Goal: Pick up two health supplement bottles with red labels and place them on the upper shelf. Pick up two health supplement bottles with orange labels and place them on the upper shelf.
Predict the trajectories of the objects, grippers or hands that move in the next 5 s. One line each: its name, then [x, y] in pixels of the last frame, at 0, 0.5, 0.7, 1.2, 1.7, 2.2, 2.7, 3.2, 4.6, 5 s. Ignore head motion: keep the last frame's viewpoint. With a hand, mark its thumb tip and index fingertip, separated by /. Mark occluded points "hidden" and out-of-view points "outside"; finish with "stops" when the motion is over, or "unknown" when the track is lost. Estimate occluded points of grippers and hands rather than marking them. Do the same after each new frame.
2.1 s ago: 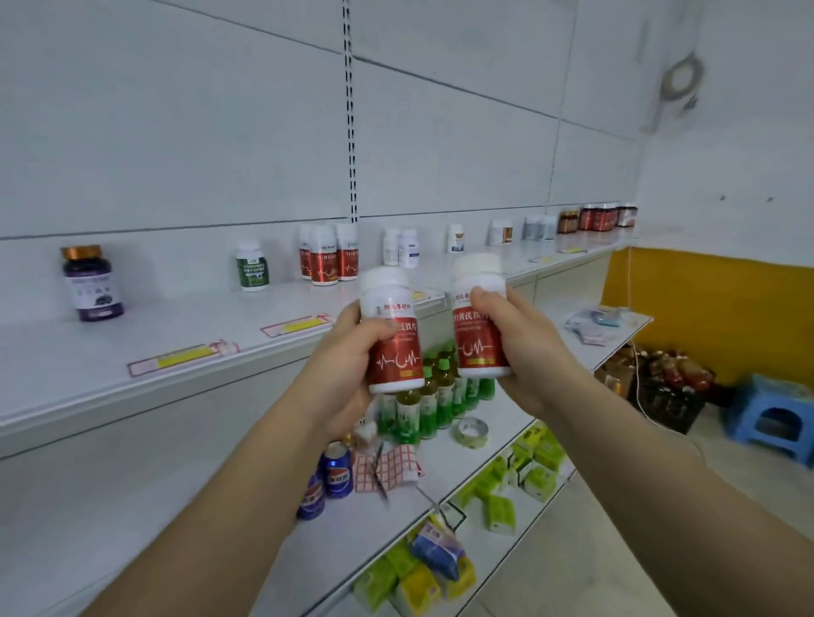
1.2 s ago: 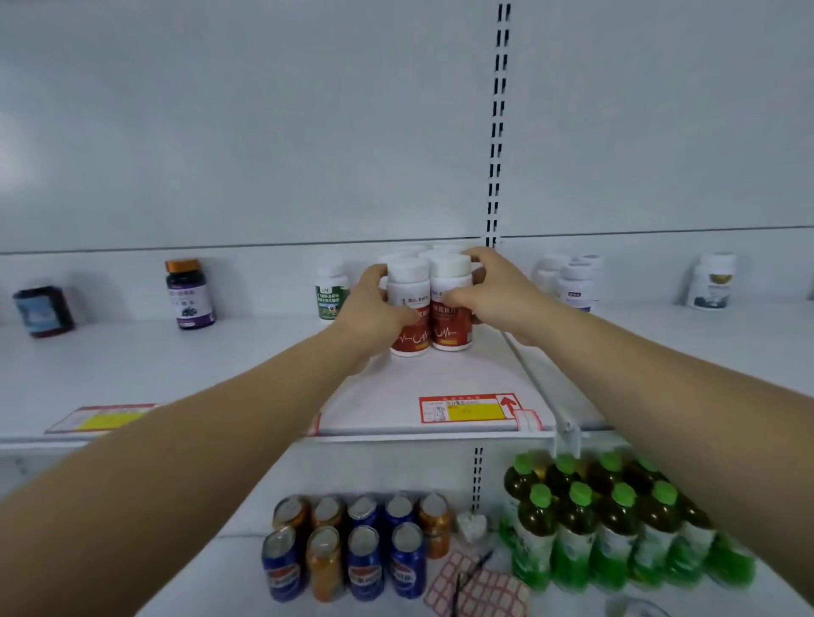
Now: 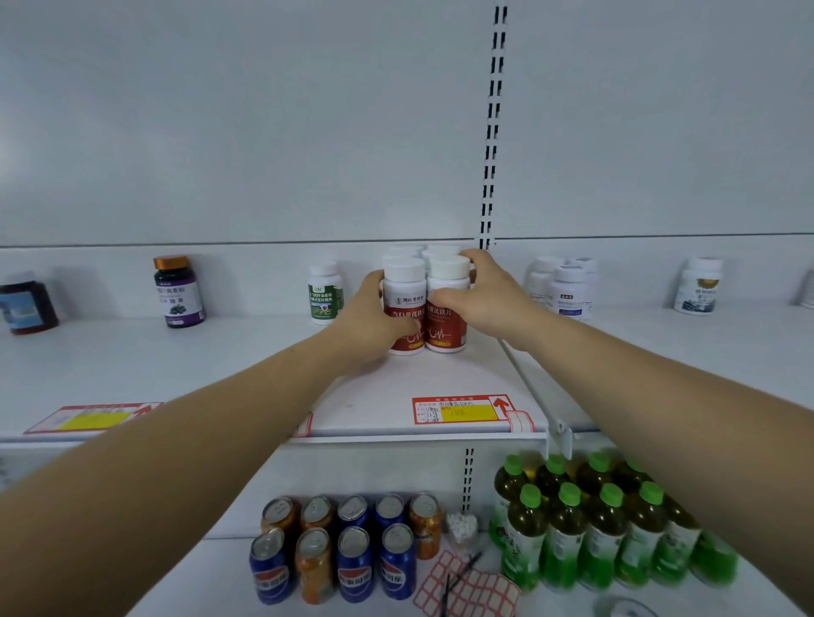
left hand: [419, 324]/[397, 273] [253, 355]/[244, 305] outside outside outside outside outside outside unknown
right hand: [431, 292]/[450, 258] [249, 251]/[276, 209] outside outside outside outside outside outside unknown

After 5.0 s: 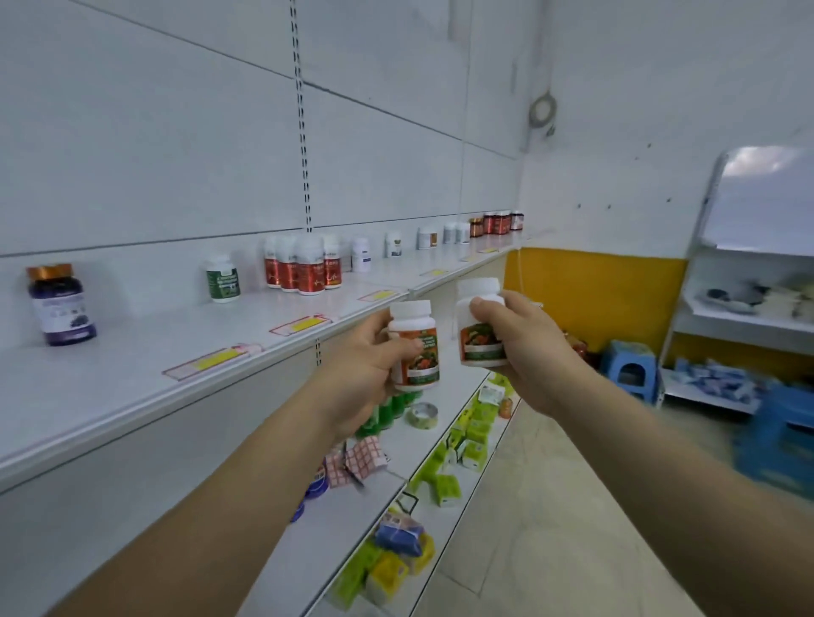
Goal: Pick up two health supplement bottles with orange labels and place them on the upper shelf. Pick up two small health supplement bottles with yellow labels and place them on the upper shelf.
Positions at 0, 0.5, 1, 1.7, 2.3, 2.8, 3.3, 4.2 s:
white bottle with orange label: [413, 345] [525, 277] [509, 246] [452, 239] [447, 235] [451, 234] hidden hidden
white bottle with orange label: [482, 323] [562, 264] [536, 233] [461, 236] [455, 232] [457, 234] hidden hidden
left hand: [419, 342]/[420, 310] [533, 276]/[530, 257] [516, 248]/[511, 235] [453, 242]/[444, 233] [446, 240]/[438, 233] [453, 235]/[434, 228] [478, 290]/[451, 283] outside
right hand: [468, 299]/[467, 299] [552, 252]/[551, 249] [528, 225]/[527, 222] [452, 236]/[447, 230] [445, 234]/[436, 227] [448, 216]/[435, 210] [458, 257]/[429, 251] outside

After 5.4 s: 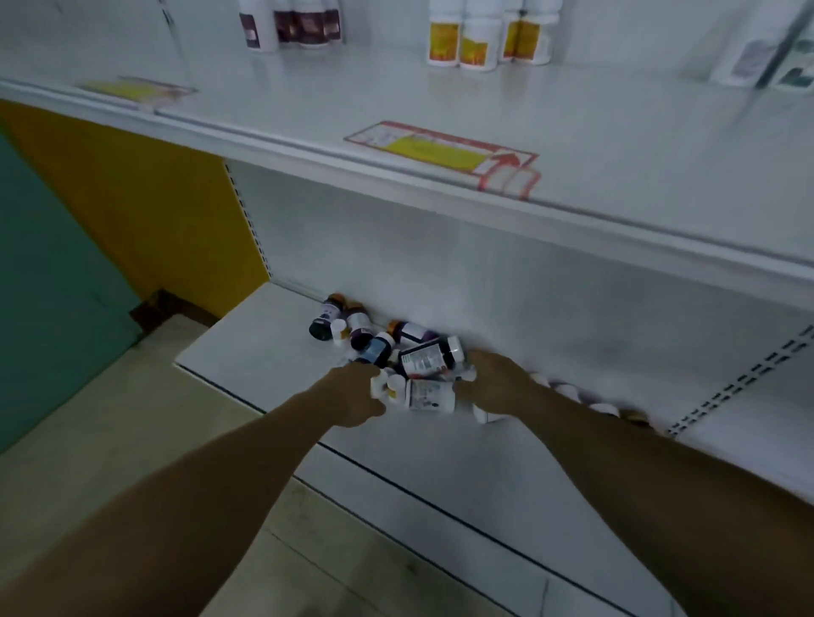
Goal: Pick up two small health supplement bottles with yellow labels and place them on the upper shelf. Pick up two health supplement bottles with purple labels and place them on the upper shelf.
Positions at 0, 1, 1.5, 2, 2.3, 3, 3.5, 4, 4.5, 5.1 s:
small white bottle with yellow label: [379, 387] [343, 368] [170, 322] outside outside [434, 31] [438, 27] stops
small white bottle with yellow label: [396, 389] [385, 378] [255, 384] outside outside [530, 25] stops
left hand: [385, 406]/[378, 370] [335, 367]/[337, 341] [154, 332]/[181, 273] outside [133, 25]/outside [432, 52]/outside [434, 44]/outside [112, 126]/[176, 41] [155, 412]/[197, 351] [300, 347]/[299, 315]
right hand: [453, 383]/[466, 369] [385, 378]/[394, 361] [255, 393]/[260, 336] outside outside [524, 34]/outside [508, 11]/outside [222, 17]/outside [158, 297]/[207, 240] [340, 350]/[358, 338]

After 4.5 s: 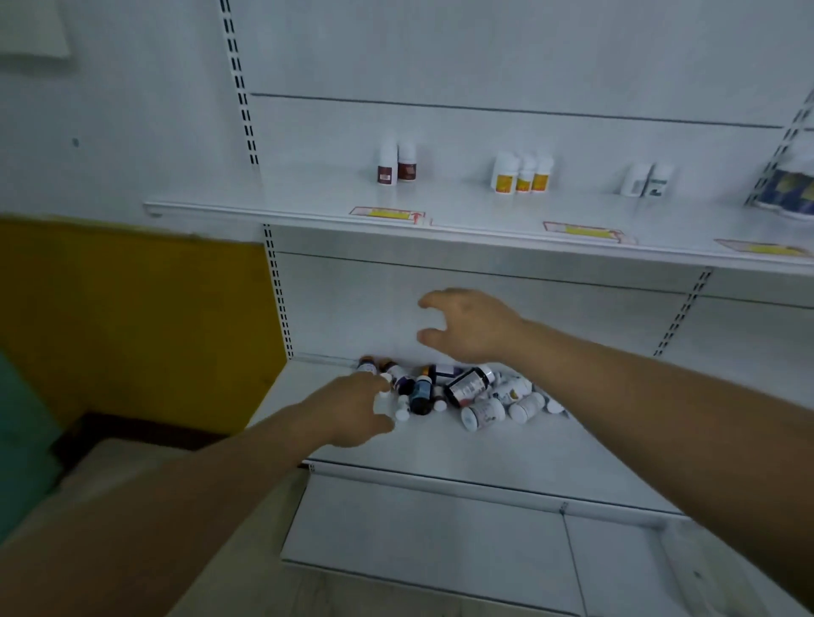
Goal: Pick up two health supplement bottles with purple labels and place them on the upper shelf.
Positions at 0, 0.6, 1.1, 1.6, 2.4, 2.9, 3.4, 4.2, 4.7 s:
dark bottle with purple label and gold cap: [366, 368] [366, 368] [361, 371] [355, 374] outside outside outside outside outside
dark bottle with purple label and gold cap: [397, 377] [397, 377] [390, 370] [404, 374] outside hidden outside outside outside
left hand: [396, 420]/[387, 382] [375, 397]/[359, 373] [367, 384]/[353, 373] [358, 394]/[345, 374] outside outside outside outside outside
right hand: [417, 330]/[418, 296] [413, 389]/[417, 380] [399, 377]/[402, 364] [414, 381]/[404, 377] outside unknown

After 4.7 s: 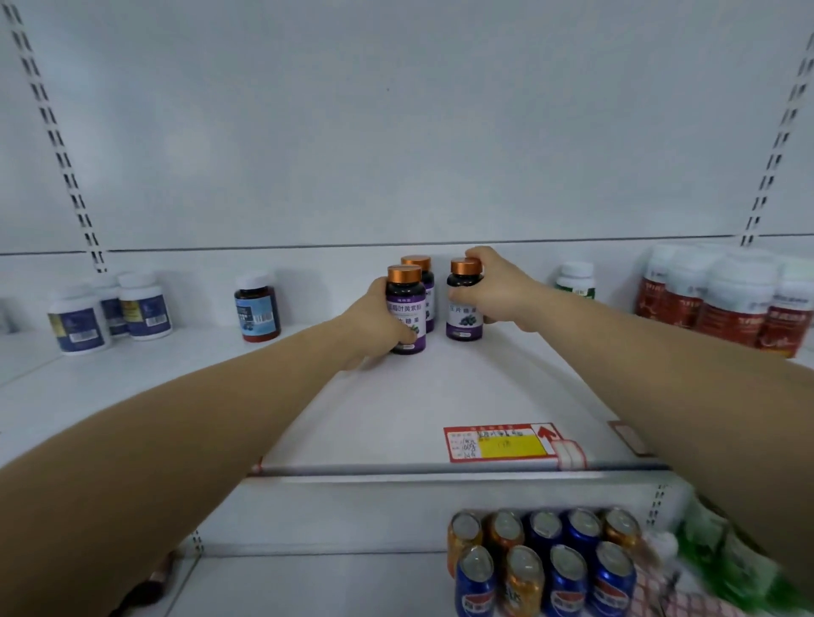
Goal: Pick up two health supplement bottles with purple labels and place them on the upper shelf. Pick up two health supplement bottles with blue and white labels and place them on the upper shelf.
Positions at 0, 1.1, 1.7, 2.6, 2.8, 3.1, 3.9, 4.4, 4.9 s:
dark bottle with purple label and gold cap: [406, 309] [445, 299] stops
dark bottle with purple label and gold cap: [466, 299] [485, 293] stops
left hand: [416, 341]/[404, 288] [323, 349]/[300, 306] outside outside outside outside outside outside unknown
right hand: [448, 296]/[462, 256] [326, 264]/[333, 222] outside outside outside outside outside outside unknown

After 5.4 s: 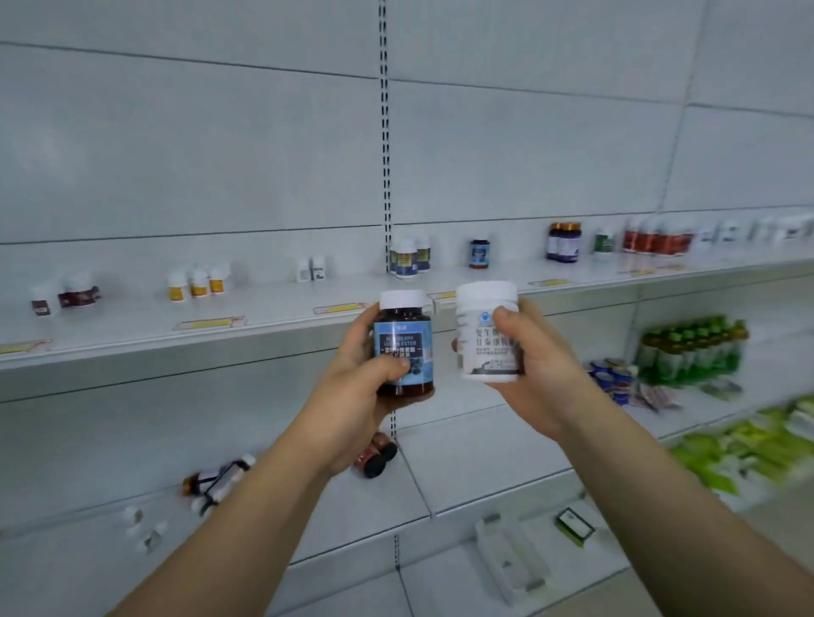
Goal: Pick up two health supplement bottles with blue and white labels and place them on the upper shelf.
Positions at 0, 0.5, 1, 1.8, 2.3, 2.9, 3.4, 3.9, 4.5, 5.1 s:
dark bottle with blue label and white cap: [403, 343] [569, 299] [509, 260] [491, 251] [492, 251] [492, 251] hidden hidden hidden hidden
wide white bottle with white label: [488, 331] [632, 288] [549, 254] [517, 252] [584, 247] [706, 241] [749, 238] outside outside outside
left hand: [405, 367]/[404, 306] [582, 313]/[561, 273] [518, 267]/[506, 242] [498, 257]/[485, 229] [587, 262]/[564, 251] [719, 251]/[691, 243] [765, 247]/[745, 240] outside outside outside
right hand: [486, 317]/[475, 296] [633, 269]/[622, 258] [547, 242]/[550, 228] [521, 245]/[518, 232] [587, 239]/[585, 223] [713, 233]/[711, 216] [757, 230]/[757, 217] outside outside outside

